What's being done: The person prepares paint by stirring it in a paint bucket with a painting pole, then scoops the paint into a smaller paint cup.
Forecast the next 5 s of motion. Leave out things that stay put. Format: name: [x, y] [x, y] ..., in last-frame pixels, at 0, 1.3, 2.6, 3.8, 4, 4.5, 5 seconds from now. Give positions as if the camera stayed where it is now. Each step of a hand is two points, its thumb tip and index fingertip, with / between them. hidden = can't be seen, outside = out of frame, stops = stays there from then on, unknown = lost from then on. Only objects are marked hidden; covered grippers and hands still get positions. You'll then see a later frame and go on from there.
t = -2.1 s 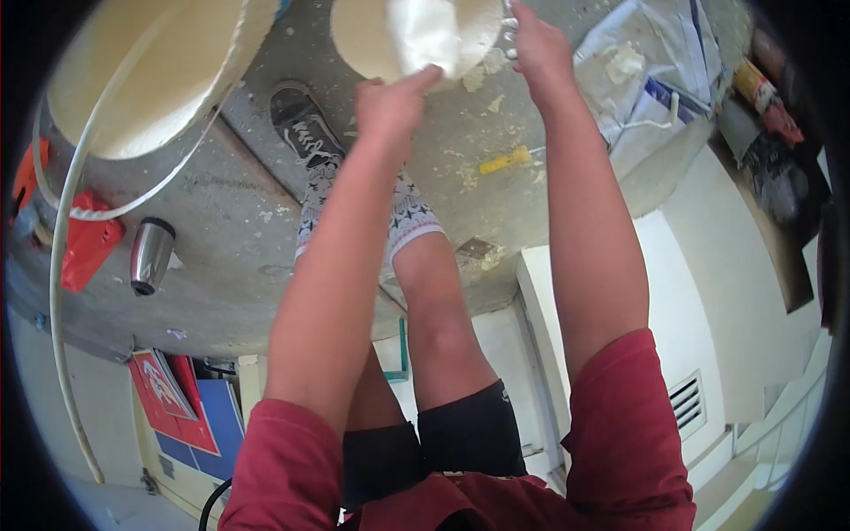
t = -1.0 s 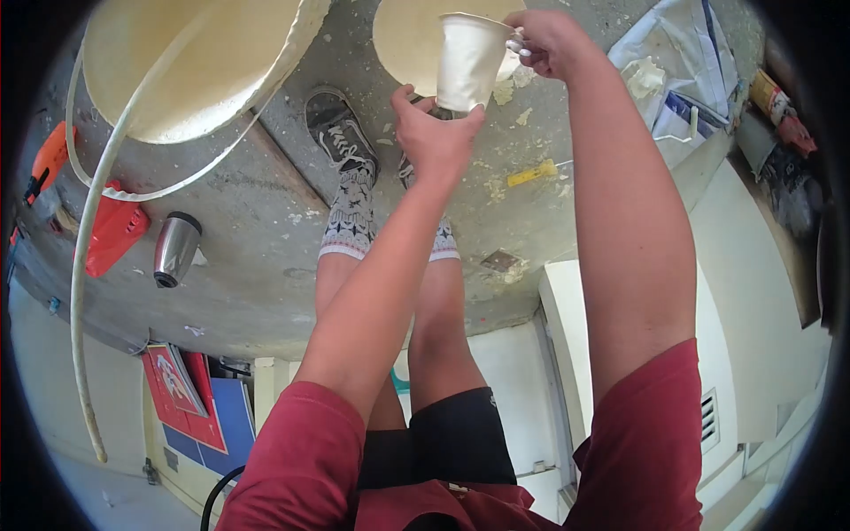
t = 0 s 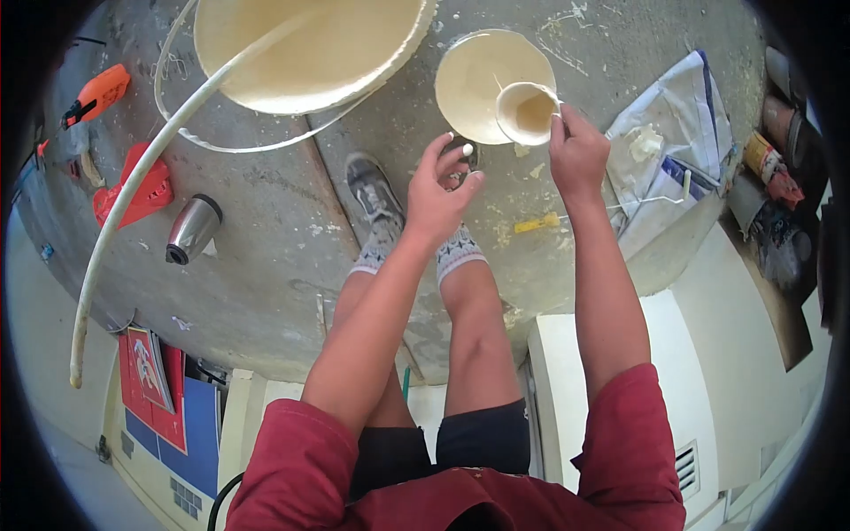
paint-coated plastic scoop cup with handle: [526, 113] [307, 8] [345, 29] [351, 26] [357, 18] [338, 0] outside
left hand: [477, 176]/[446, 137] [428, 211]/[430, 197] [454, 221]/[475, 190] [460, 217]/[481, 191] [460, 215]/[476, 183] [452, 210]/[461, 189] [452, 203]/[455, 180]
right hand: [559, 117]/[560, 106] outside [342, 13]/[351, 13] [349, 12]/[352, 11] outside outside outside

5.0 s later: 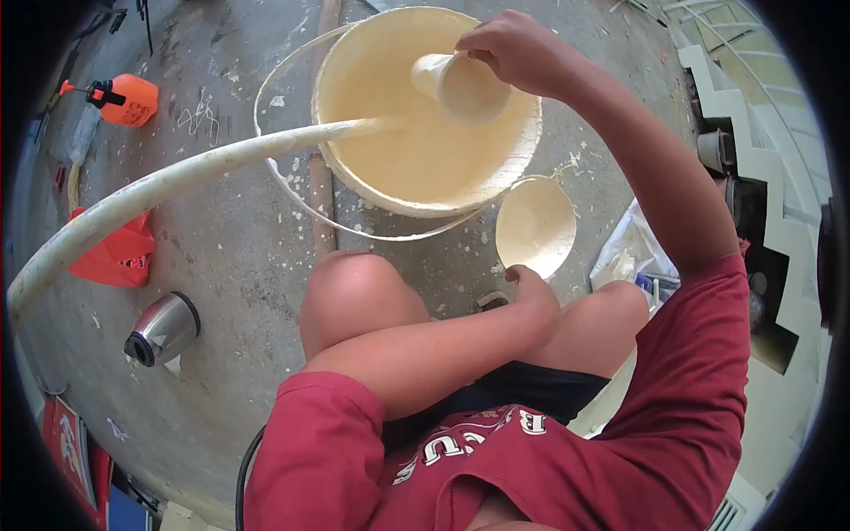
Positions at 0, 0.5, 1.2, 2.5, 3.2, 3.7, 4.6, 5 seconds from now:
paint-coated plastic scoop cup with handle: [464, 86] [527, 101] [597, 201] [549, 224] [537, 222] [541, 223] [560, 232] [560, 237]
left hand: [535, 323]/[529, 305] [522, 323]/[518, 311] [501, 320]/[494, 313] [503, 313]/[498, 300] [501, 328]/[501, 308] [506, 333]/[505, 314] [550, 298]/[560, 279] [550, 296]/[555, 282]
right hand: [480, 53]/[466, 50] [555, 71]/[548, 69] [629, 205]/[627, 191] [572, 218]/[566, 206] [557, 207]/[556, 207] [563, 210]/[564, 210] [586, 218]/[587, 223] [586, 222]/[589, 226]

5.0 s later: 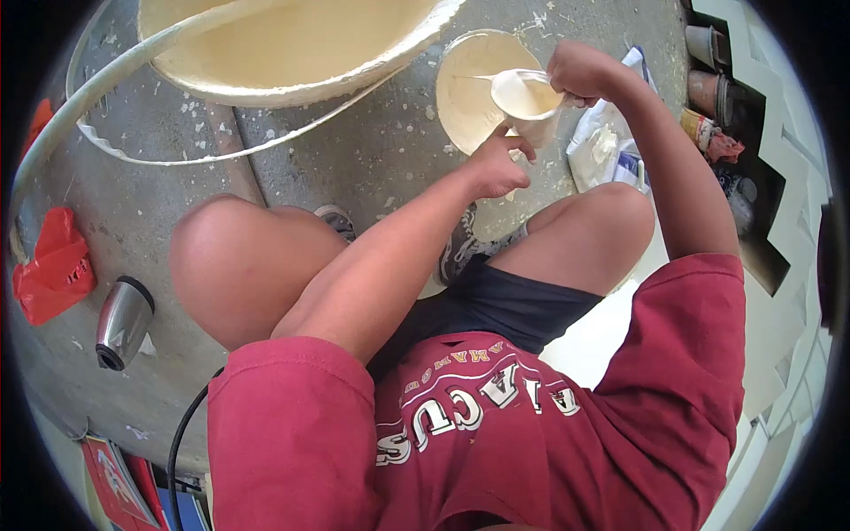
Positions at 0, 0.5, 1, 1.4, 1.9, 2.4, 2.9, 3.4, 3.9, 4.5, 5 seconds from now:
paint-coated plastic scoop cup with handle: [529, 105] [532, 107] [536, 113] [534, 113] [534, 109] [532, 107] [531, 103] [527, 110] [539, 102] [571, 115] [587, 112]
left hand: [520, 181]/[526, 162] [530, 182]/[536, 168] [544, 189]/[547, 177] [552, 194]/[554, 181] [554, 191]/[554, 178] [556, 192]/[555, 178] [551, 193]/[549, 180] [545, 201]/[544, 186] [485, 215]/[488, 196] [465, 230]/[465, 207] [472, 256]/[475, 225]
right hand: [564, 87]/[568, 93] [559, 82]/[565, 83] [553, 79]/[559, 81] [539, 74]/[546, 75] [531, 69]/[539, 67] [534, 65]/[536, 63] [539, 62]/[542, 61] [539, 69]/[544, 70] [572, 96]/[570, 102] [604, 112]/[593, 91] [627, 108]/[610, 88]

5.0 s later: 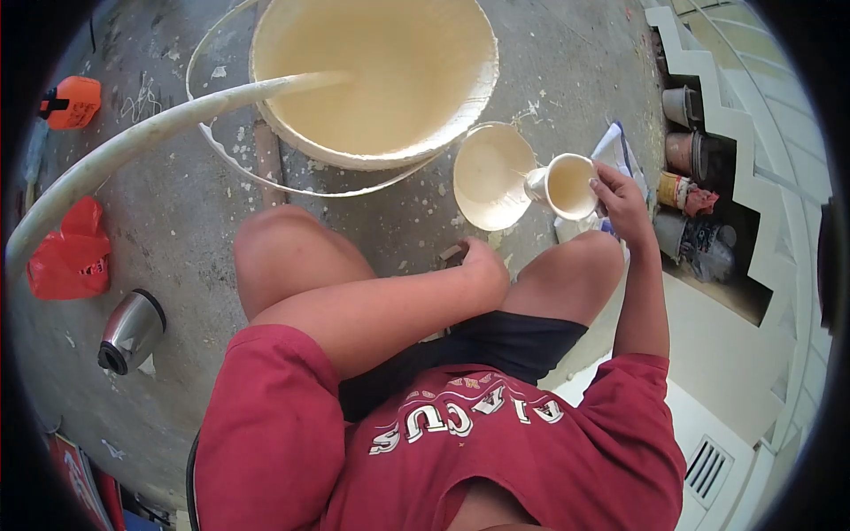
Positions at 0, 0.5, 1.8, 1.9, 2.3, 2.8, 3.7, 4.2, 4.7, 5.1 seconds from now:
paint-coated plastic scoop cup with handle: [564, 186] [599, 134] [366, 132] [366, 132] [367, 131] [386, 89] [558, 59] [563, 171] [548, 187] [540, 201]
right hand: [593, 180]/[581, 166] [634, 123]/[621, 94] [364, 116]/[361, 115] [363, 117]/[360, 117] [368, 115]/[366, 116] [410, 66]/[400, 62] [601, 56]/[583, 56] [592, 178]/[579, 175] [578, 190]/[568, 193] [566, 188]/[563, 196]

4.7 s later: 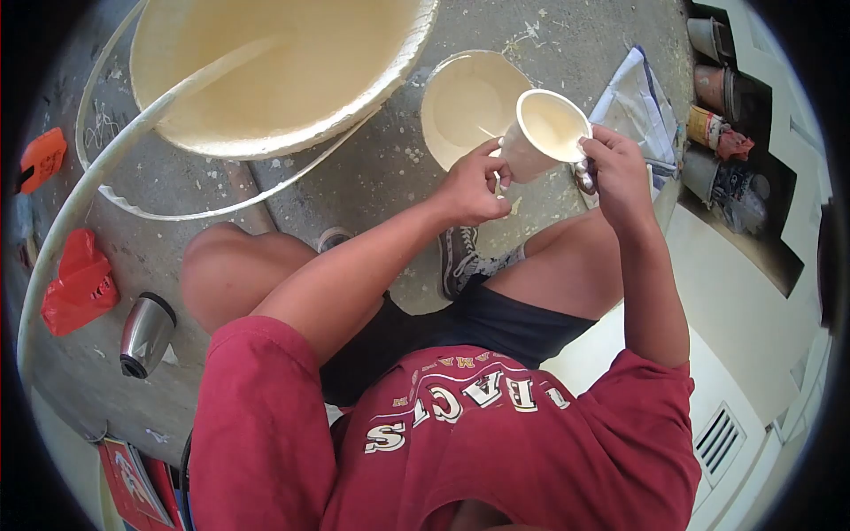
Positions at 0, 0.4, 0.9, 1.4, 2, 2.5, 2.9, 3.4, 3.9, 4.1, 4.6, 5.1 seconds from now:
paint-coated plastic scoop cup with handle: [542, 135] [533, 152] [532, 160] [531, 160] [543, 155] [547, 148] [549, 145] [549, 147] [547, 145] [540, 142] [531, 119] [574, 80]
left hand: [498, 202]/[495, 190] [505, 222]/[507, 216] [512, 229]/[512, 227] [516, 226]/[517, 224] [530, 225]/[529, 223] [529, 224]/[533, 218] [528, 221]/[534, 215] [528, 222]/[535, 217] [526, 220]/[536, 211] [522, 219]/[531, 206] [494, 213]/[490, 180] [477, 219]/[473, 177]
right hand: [583, 139]/[570, 143] [569, 134]/[564, 145] [561, 124]/[560, 134] [549, 113]/[549, 120] [555, 99]/[557, 105] [557, 88]/[561, 94] [554, 81]/[556, 85] [557, 82]/[562, 86] [558, 88]/[562, 72] [557, 99]/[567, 71] [562, 120]/[573, 70] [634, 95]/[644, 18]

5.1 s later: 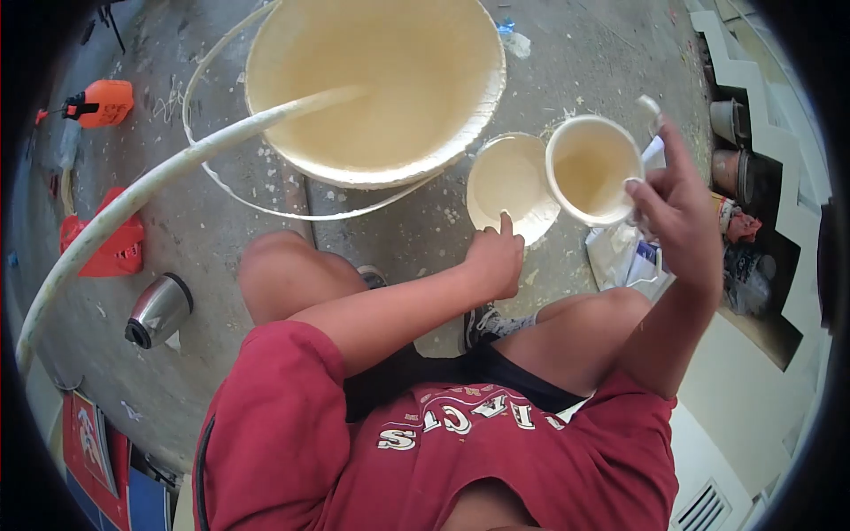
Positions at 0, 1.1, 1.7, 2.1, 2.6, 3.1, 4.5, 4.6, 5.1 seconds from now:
paint-coated plastic scoop cup with handle: [594, 169] [407, 105] [407, 105] hidden hidden hidden hidden hidden hidden
left hand: [501, 275]/[503, 241] [536, 249]/[539, 211] [526, 289]/[528, 252] [550, 366]/[542, 320] [659, 344]/[648, 307] [673, 312]/[675, 267] [676, 250]/[654, 243] [697, 247]/[682, 237] [630, 220]/[629, 193]
right hand: [629, 183]/[647, 123] [729, 87]/[673, 65] [596, 297]/[598, 301] [548, 423]/[554, 419] [584, 461]/[583, 456] [594, 451]/[592, 446] [612, 320]/[610, 329] stops

